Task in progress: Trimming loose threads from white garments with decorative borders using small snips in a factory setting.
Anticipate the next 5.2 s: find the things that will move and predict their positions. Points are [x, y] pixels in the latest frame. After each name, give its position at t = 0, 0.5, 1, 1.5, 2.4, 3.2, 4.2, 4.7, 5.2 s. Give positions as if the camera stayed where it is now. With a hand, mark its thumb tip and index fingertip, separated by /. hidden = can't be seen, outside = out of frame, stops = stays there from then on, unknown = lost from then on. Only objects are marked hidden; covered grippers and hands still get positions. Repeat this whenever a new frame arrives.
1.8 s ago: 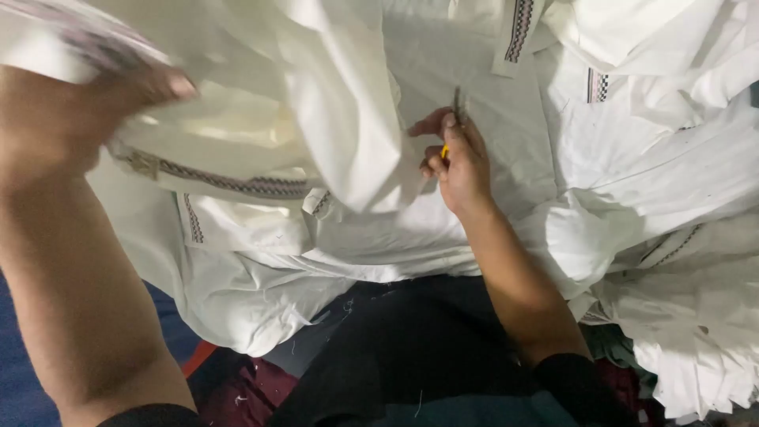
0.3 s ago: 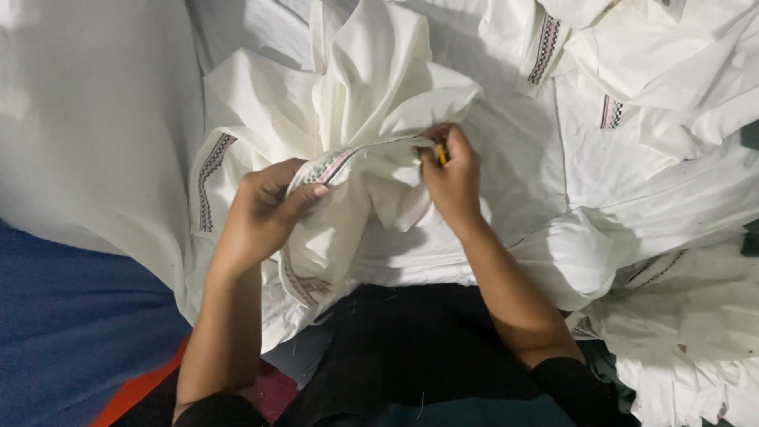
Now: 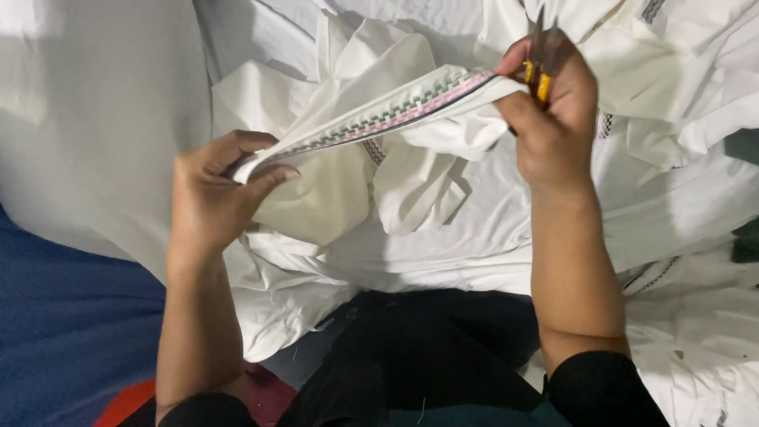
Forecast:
white garment with patterned trim: [356, 136] [342, 145] [339, 149] [350, 140] [341, 141] [337, 146] [332, 149] stops
yellow-handled thread snips: [538, 65] [474, 92] [409, 209] [384, 237] [451, 165] [467, 152] hidden hidden [445, 171]
left hand: [297, 171]/[278, 148] [303, 141]/[235, 56] [328, 168]/[311, 137] [216, 191]/[240, 202] [346, 208]/[337, 195] [378, 220]/[375, 167] [354, 210]/[352, 217] [357, 196]/[364, 187] [375, 196]/[366, 188]
right hand: [495, 85]/[509, 69] [435, 132]/[433, 100] [362, 215]/[399, 186] [335, 253]/[371, 210] [425, 163]/[431, 143] [431, 161]/[432, 148] [424, 173]/[422, 166] [420, 184]/[420, 169] [413, 191]/[415, 175]

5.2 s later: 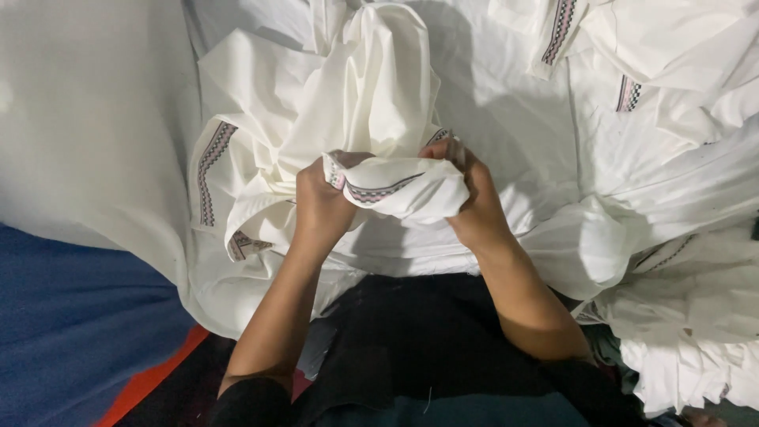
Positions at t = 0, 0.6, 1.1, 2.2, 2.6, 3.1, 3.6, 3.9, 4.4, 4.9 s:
left hand: [379, 182]/[369, 173] [370, 164]/[362, 154] [385, 176]/[366, 156] [402, 200]/[379, 158] [369, 172]/[357, 165] [382, 170]/[364, 143] [393, 192]/[375, 154] [380, 184]/[372, 163] [370, 194]/[364, 159] [381, 189]/[364, 142]
right hand: [421, 177]/[422, 159] [423, 186]/[421, 171] [431, 159]/[428, 149] [425, 164]/[432, 149] [408, 204]/[418, 162] [409, 191]/[411, 173] [417, 174]/[433, 157] [416, 191]/[429, 149] [409, 167]/[425, 134] [417, 161]/[416, 139]

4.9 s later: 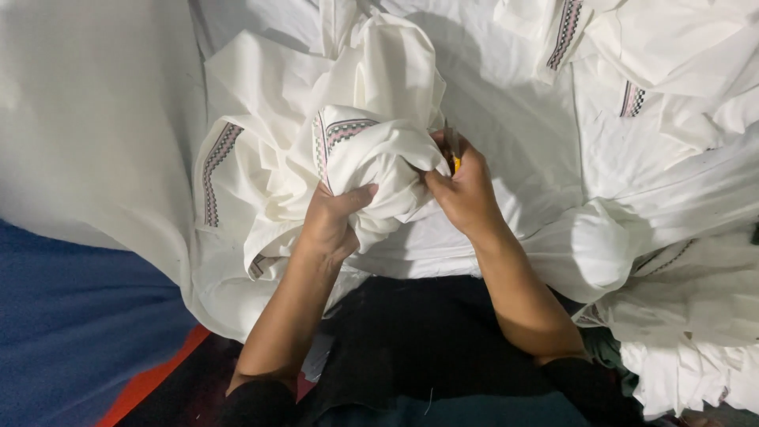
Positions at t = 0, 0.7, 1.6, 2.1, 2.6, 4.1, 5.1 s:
yellow-handled thread snips: [454, 154] [457, 175] [570, 161] [499, 185] [485, 180] [440, 224] [485, 227]
left hand: [389, 191]/[371, 144] [404, 195]/[386, 149] [222, 71]/[199, 48] [418, 190]/[415, 171] [348, 149]/[360, 164] [410, 190]/[403, 198] [398, 189]/[391, 187]
right hand: [424, 164]/[423, 141] [422, 163]/[430, 152] [523, 156]/[528, 165] [453, 180]/[455, 175] [444, 187]/[447, 170] [410, 206]/[421, 194] [441, 213]/[452, 211]

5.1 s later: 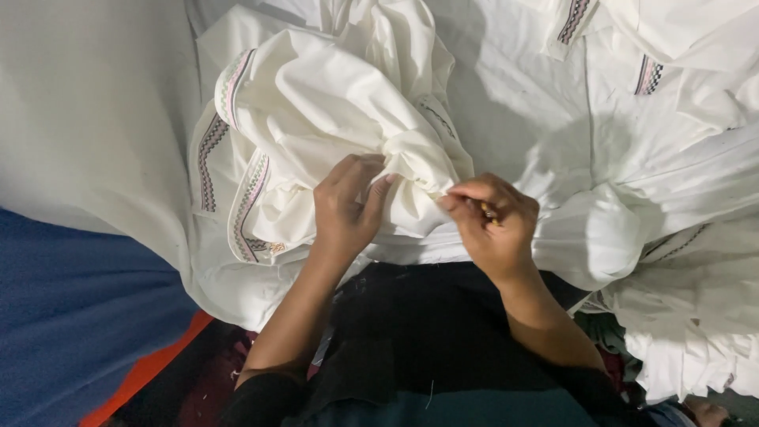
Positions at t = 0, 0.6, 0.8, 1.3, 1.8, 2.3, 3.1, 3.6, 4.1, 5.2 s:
yellow-handled thread snips: [487, 211] [485, 172] [462, 191] [499, 178] [466, 196] [480, 177] [454, 188] [458, 186] [442, 198] [455, 180]
left hand: [397, 172]/[389, 170] [377, 182]/[357, 173] [383, 186]/[386, 176] [381, 168]/[370, 126] [406, 192]/[403, 183] [391, 197]/[397, 196] [385, 190]/[393, 193] [408, 198]/[400, 186] [389, 190]/[391, 190] [375, 185]/[350, 161]
right hand: [442, 197]/[453, 195] [445, 166]/[445, 177] [413, 197]/[440, 159] [473, 177]/[466, 178] [431, 193]/[436, 186] [458, 162]/[464, 159] [427, 172]/[433, 169] [425, 194]/[422, 188] [407, 200]/[430, 170] [424, 194]/[423, 175]

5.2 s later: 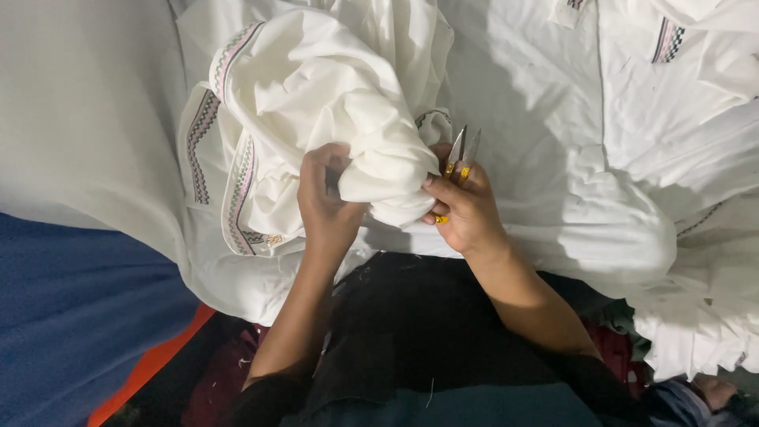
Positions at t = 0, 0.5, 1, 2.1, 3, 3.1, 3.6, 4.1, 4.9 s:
white garment with patterned trim: [320, 113] [323, 114] [321, 120] [321, 125] [334, 139] [337, 139] [341, 141] [339, 130] [345, 132]
yellow-handled thread snips: [458, 166] [452, 187] [458, 211] [447, 200] [570, 118] [581, 113] [566, 136] [471, 209] [462, 233]
left hand: [373, 174]/[345, 150] [387, 170]/[384, 169] [402, 195]/[404, 187] [347, 195]/[358, 193] [177, 221]/[203, 214] [119, 255]/[155, 259] [222, 253]/[226, 235] [372, 234]/[361, 242] [378, 233]/[367, 170]
right hand: [425, 182]/[424, 162] [403, 193]/[439, 169] [429, 189]/[444, 204] [425, 189]/[433, 190] [544, 98]/[546, 109] [559, 91]/[562, 103] [537, 119]/[541, 118] [438, 193]/[458, 188] [420, 252]/[454, 214]

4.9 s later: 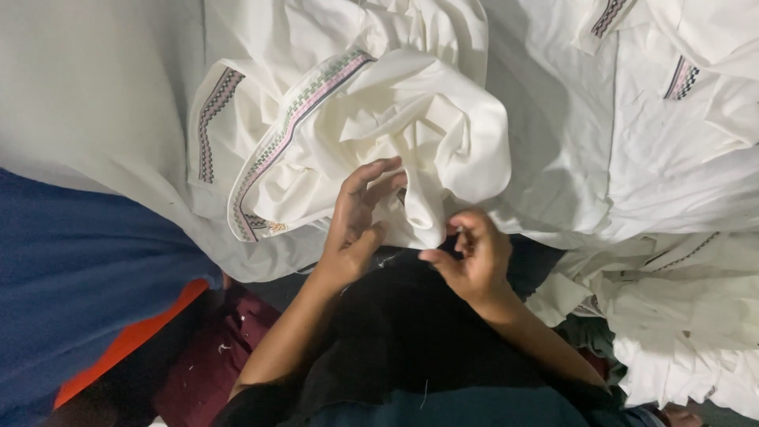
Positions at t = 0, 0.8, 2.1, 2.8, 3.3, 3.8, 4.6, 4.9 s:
yellow-handled thread snips: [465, 238] [488, 216] hidden [589, 172] [559, 178] [570, 189] [489, 207] [486, 216]
left hand: [382, 229]/[380, 165] [404, 219]/[414, 208] [428, 233]/[427, 196] [427, 260]/[429, 259] [429, 205]/[432, 198] [420, 242]/[425, 244] [412, 209]/[432, 178] [418, 212]/[417, 193]
right hand: [422, 253]/[459, 218] [466, 201]/[454, 186] [458, 203]/[445, 203] [567, 142]/[524, 153] [541, 155]/[510, 167] [556, 157]/[531, 161] [456, 207]/[447, 204] [456, 197]/[467, 182]

